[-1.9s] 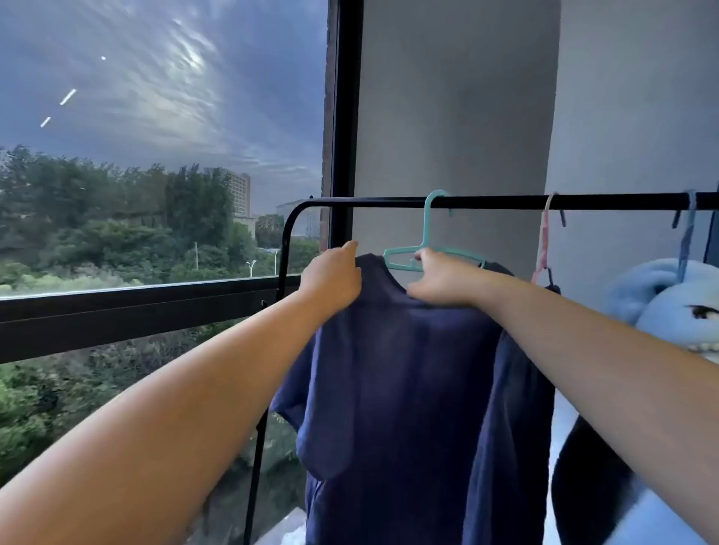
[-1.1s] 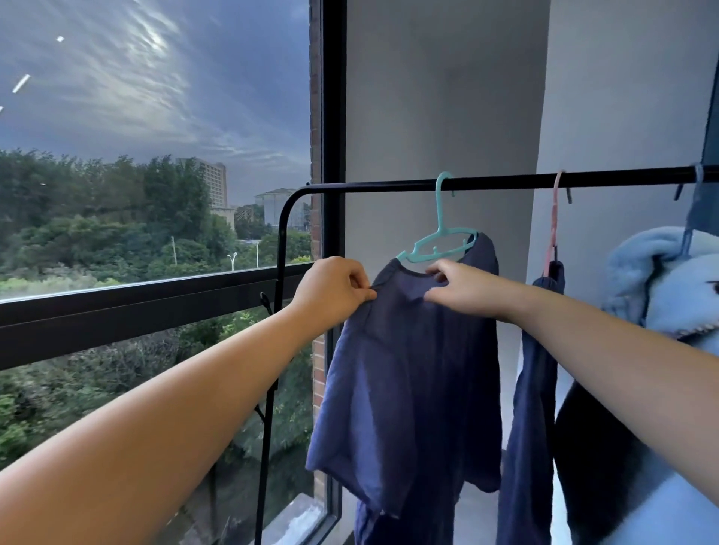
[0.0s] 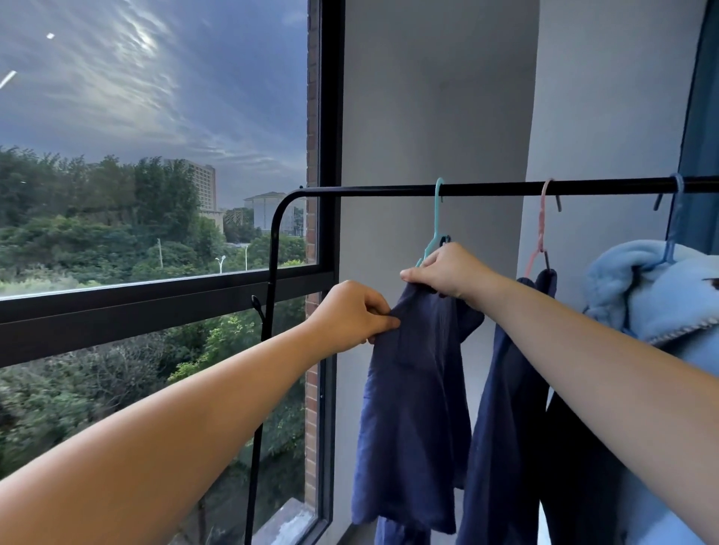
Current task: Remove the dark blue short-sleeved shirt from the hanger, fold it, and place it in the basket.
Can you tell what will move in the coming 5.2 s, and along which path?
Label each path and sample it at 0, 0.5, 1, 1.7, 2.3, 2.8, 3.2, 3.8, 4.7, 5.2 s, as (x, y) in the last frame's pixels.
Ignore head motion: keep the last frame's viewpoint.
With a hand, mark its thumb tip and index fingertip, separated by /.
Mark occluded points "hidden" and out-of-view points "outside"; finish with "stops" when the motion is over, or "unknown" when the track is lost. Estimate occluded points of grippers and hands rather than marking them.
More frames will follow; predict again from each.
dark blue short-sleeved shirt: (413, 405) (416, 413) (428, 418) (434, 439) (454, 430) (453, 471) (443, 494) (449, 460) (479, 485) (495, 527)
teal plastic hanger: (434, 242) (437, 250) (443, 256) (446, 260) (436, 255) (428, 207) (418, 198) (401, 219) (394, 217) (389, 221)
left hand: (396, 321)/(388, 329) (396, 339)/(390, 342) (378, 355)/(385, 359) (444, 274)/(434, 286) (424, 245)/(425, 270) (391, 324)/(408, 330) (384, 354)/(398, 363) (419, 361)/(423, 347) (419, 283)/(432, 294) (424, 281)/(431, 293)
right hand: (398, 272)/(414, 286) (394, 314)/(429, 312) (430, 332)/(439, 335) (434, 327)/(447, 330) (458, 325)/(454, 340) (451, 340)/(452, 347) (466, 395)/(458, 399) (466, 379)/(481, 387) (514, 427)/(520, 437) (486, 411)/(487, 417)

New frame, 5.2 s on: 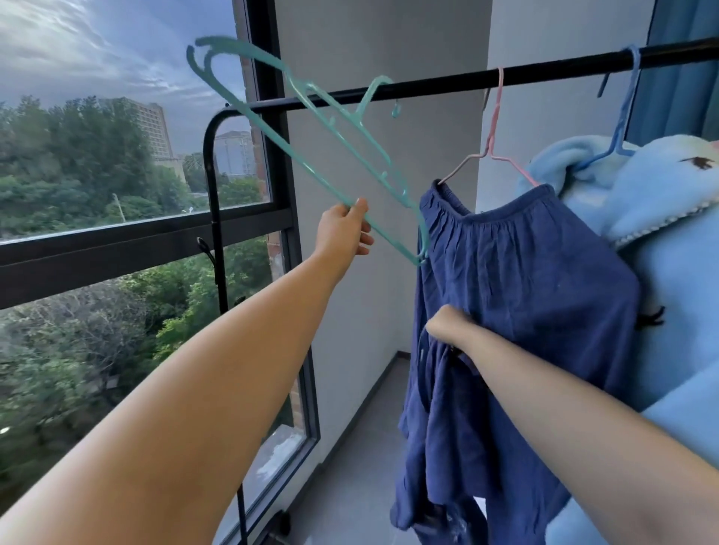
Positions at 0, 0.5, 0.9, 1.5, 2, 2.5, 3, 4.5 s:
dark blue short-sleeved shirt: (440, 427) (375, 477) outside hidden hidden hidden hidden hidden
teal plastic hanger: (329, 140) (387, 171) (387, 171) (387, 171) hidden hidden hidden hidden
left hand: (360, 201)/(369, 214) (371, 381)/(360, 374) (318, 428)/(318, 442) outside unknown
right hand: (434, 329)/(435, 334) (385, 334)/(399, 336) (381, 388)/(385, 395) outside unknown

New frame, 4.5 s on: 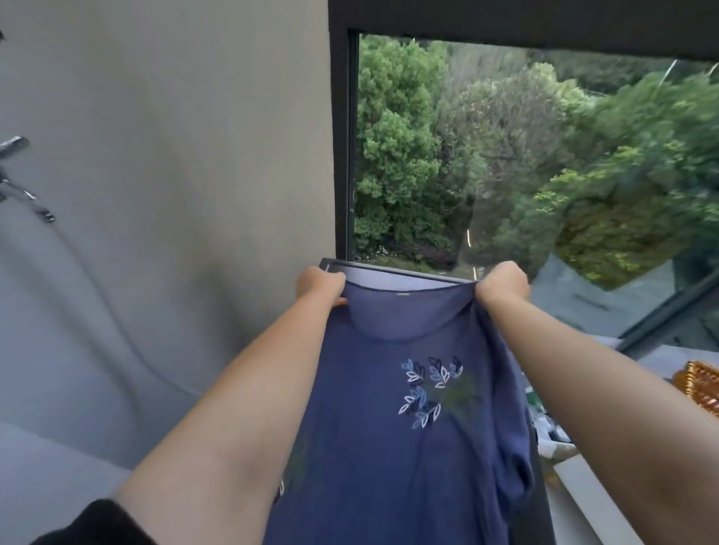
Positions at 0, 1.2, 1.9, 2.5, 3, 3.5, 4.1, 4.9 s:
dark blue short-sleeved shirt: (399, 433) (394, 425) (400, 420) (404, 438) (419, 440) (418, 431) (441, 426) (468, 426)
left hand: (345, 279)/(334, 281) (397, 339)/(390, 313) (406, 332)/(394, 305) (514, 357)/(494, 339) (563, 407)/(567, 403) (536, 383)/(543, 381) (552, 377)/(553, 374) (588, 394)/(591, 393)
right hand: (485, 286)/(493, 283) (432, 350)/(441, 321) (433, 354)/(443, 319) (566, 358)/(570, 331) (559, 340)/(553, 336) (520, 346)/(529, 339) (540, 349)/(542, 345) (571, 337)/(552, 326)

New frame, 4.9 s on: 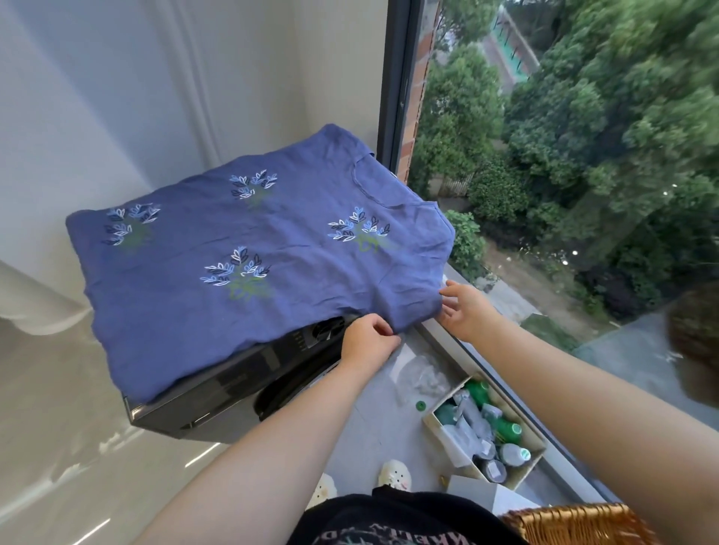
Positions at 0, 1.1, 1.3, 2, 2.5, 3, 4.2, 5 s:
dark blue short-sleeved shirt: (253, 247) (251, 249) (252, 249) (255, 247) (260, 246) (262, 247) (253, 247) (267, 270)
left hand: (396, 339)/(394, 336) (403, 285)/(407, 288) (387, 281)/(398, 284) (404, 306)/(400, 307) (405, 304)/(408, 300) (381, 303)/(370, 271) (337, 269)/(347, 263) (266, 171)/(259, 157)
right hand: (440, 296)/(436, 278) (450, 296)/(439, 278) (456, 282)/(445, 287) (473, 292)/(461, 297) (428, 328)/(433, 268) (445, 260)/(425, 253) (382, 235)/(383, 227) (304, 158)/(309, 146)

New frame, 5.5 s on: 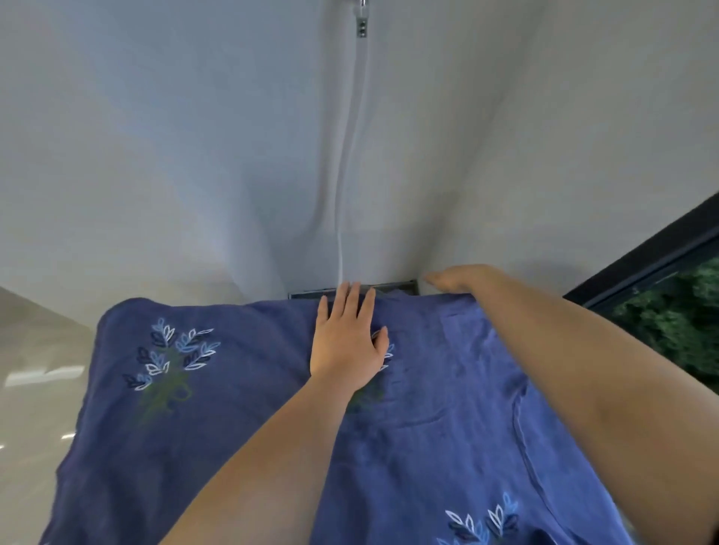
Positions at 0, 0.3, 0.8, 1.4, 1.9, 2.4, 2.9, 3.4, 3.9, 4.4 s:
dark blue short-sleeved shirt: (331, 444) (339, 445) (338, 440) (339, 445) (337, 429) (345, 425) (342, 439) (348, 470) (345, 470) (339, 463)
left hand: (382, 322)/(369, 282) (382, 322)/(367, 281) (379, 323)/(365, 282) (391, 306)/(387, 292) (397, 317)/(389, 281) (398, 316)/(384, 275) (402, 299)/(430, 256) (395, 341)/(368, 334) (457, 360)/(442, 348) (512, 399)/(515, 381)
right hand: (425, 272)/(436, 268) (412, 299)/(427, 306) (443, 259)/(431, 236) (467, 292)/(459, 277) (421, 280)/(436, 274) (425, 249)/(418, 245) (479, 296)/(471, 300) (509, 328)/(481, 336) (540, 374)/(517, 347) (573, 438)/(576, 451)

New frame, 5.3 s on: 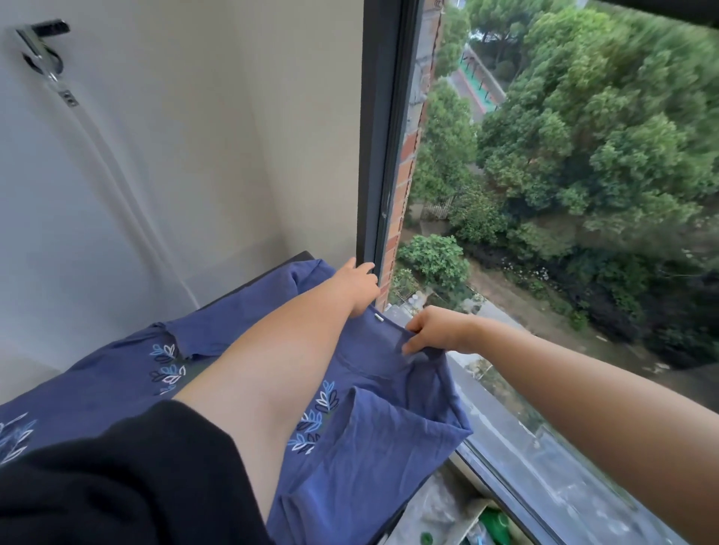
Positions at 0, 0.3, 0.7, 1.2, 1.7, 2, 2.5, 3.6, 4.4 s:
dark blue short-sleeved shirt: (258, 410) (266, 410) (218, 452) (123, 532) (128, 507) (110, 538) outside (64, 535) (113, 428)
left hand: (357, 294)/(371, 290) (335, 268)/(344, 271) (269, 267)/(270, 270) (134, 389)/(147, 378) (182, 434)/(212, 389) (183, 493)/(199, 467) outside outside outside/(8, 385)
right hand: (406, 352)/(406, 352) (404, 341)/(418, 354) (344, 354)/(373, 371) (183, 484)/(206, 512) (247, 527)/(257, 472) outside/(234, 522) outside (242, 453)/(229, 471) (194, 331)/(194, 289)

